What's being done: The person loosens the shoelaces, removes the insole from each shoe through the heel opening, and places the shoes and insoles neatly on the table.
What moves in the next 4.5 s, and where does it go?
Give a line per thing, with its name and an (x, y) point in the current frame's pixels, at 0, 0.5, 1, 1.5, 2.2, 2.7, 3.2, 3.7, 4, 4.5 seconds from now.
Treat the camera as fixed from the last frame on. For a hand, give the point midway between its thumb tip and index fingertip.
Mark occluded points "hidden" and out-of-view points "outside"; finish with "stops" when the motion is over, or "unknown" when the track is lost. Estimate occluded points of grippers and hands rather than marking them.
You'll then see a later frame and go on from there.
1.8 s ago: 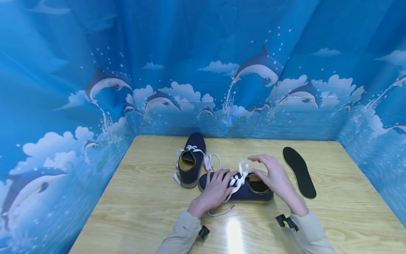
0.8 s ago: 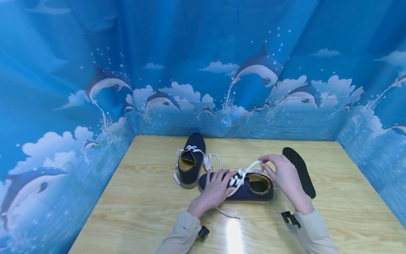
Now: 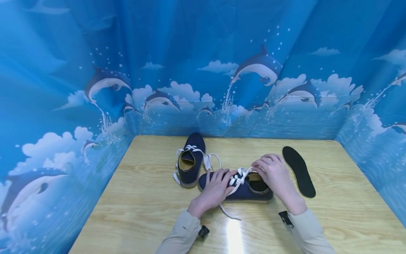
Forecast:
right hand: (252, 168) (247, 175) (254, 168) (250, 175) (266, 157) (249, 168) (242, 171) (259, 160) (256, 161) (244, 173)

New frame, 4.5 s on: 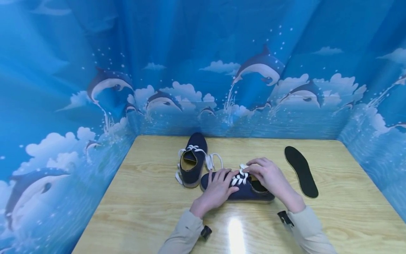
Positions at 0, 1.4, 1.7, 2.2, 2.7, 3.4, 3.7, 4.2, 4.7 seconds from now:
white shoelace: (242, 174) (244, 180) (244, 181) (241, 185) stops
right hand: (246, 173) (251, 174) (249, 176) (243, 188) (255, 175) (246, 177) (252, 173) (257, 166) (252, 172)

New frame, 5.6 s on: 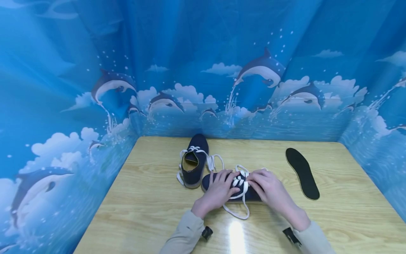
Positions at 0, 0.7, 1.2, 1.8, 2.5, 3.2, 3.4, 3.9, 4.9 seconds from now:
white shoelace: (243, 188) (244, 188) (242, 191) (242, 191) (240, 197) (244, 196) stops
right hand: (246, 181) (248, 178) (245, 185) (247, 180) (242, 199) (253, 180) (254, 178) (255, 177) (252, 183)

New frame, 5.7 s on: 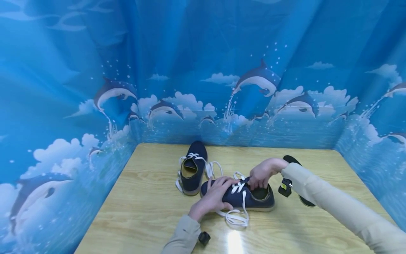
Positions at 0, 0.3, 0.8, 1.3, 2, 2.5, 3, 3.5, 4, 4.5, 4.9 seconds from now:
black insole: (259, 193) (261, 194) (260, 192) (259, 193) (260, 190) (257, 190) (259, 190) (260, 189) (263, 189) (266, 188) (267, 188)
right hand: (251, 188) (253, 192) (252, 188) (251, 187) (263, 183) (251, 194) (256, 197) (259, 197) (263, 192) (256, 196) (259, 197)

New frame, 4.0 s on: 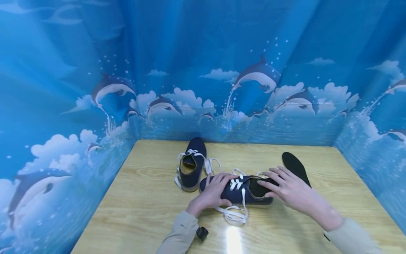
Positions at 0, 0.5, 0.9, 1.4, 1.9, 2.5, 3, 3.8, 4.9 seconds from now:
black insole: (262, 186) (265, 185) (266, 185) (267, 185) (269, 185) (278, 184) (292, 181) (295, 174) (283, 193)
right hand: (261, 189) (255, 193) (257, 194) (261, 193) (265, 190) (271, 189) (288, 185) (284, 170) (285, 198)

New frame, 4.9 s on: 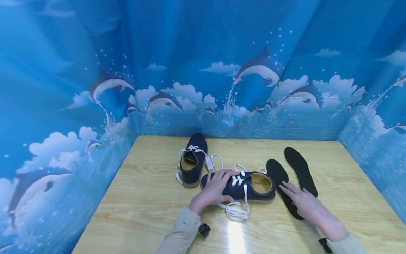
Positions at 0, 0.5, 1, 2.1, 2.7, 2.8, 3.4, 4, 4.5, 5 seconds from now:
navy canvas shoe: (239, 188) (239, 188) (239, 188) (239, 187) (244, 193) (245, 194) (234, 191) stops
white shoelace: (244, 193) (244, 193) (244, 193) (244, 193) (247, 198) (248, 199) (232, 181) stops
black insole: (285, 189) (281, 177) (279, 169) stops
left hand: (237, 186) (236, 186) (236, 186) (237, 187) (241, 192) (242, 191) (231, 178) (218, 191) (211, 205) (208, 186)
right hand: (287, 195) (283, 183) (281, 176) (247, 173) (254, 179) (255, 180) (243, 188) (249, 178) (245, 177) (245, 184)

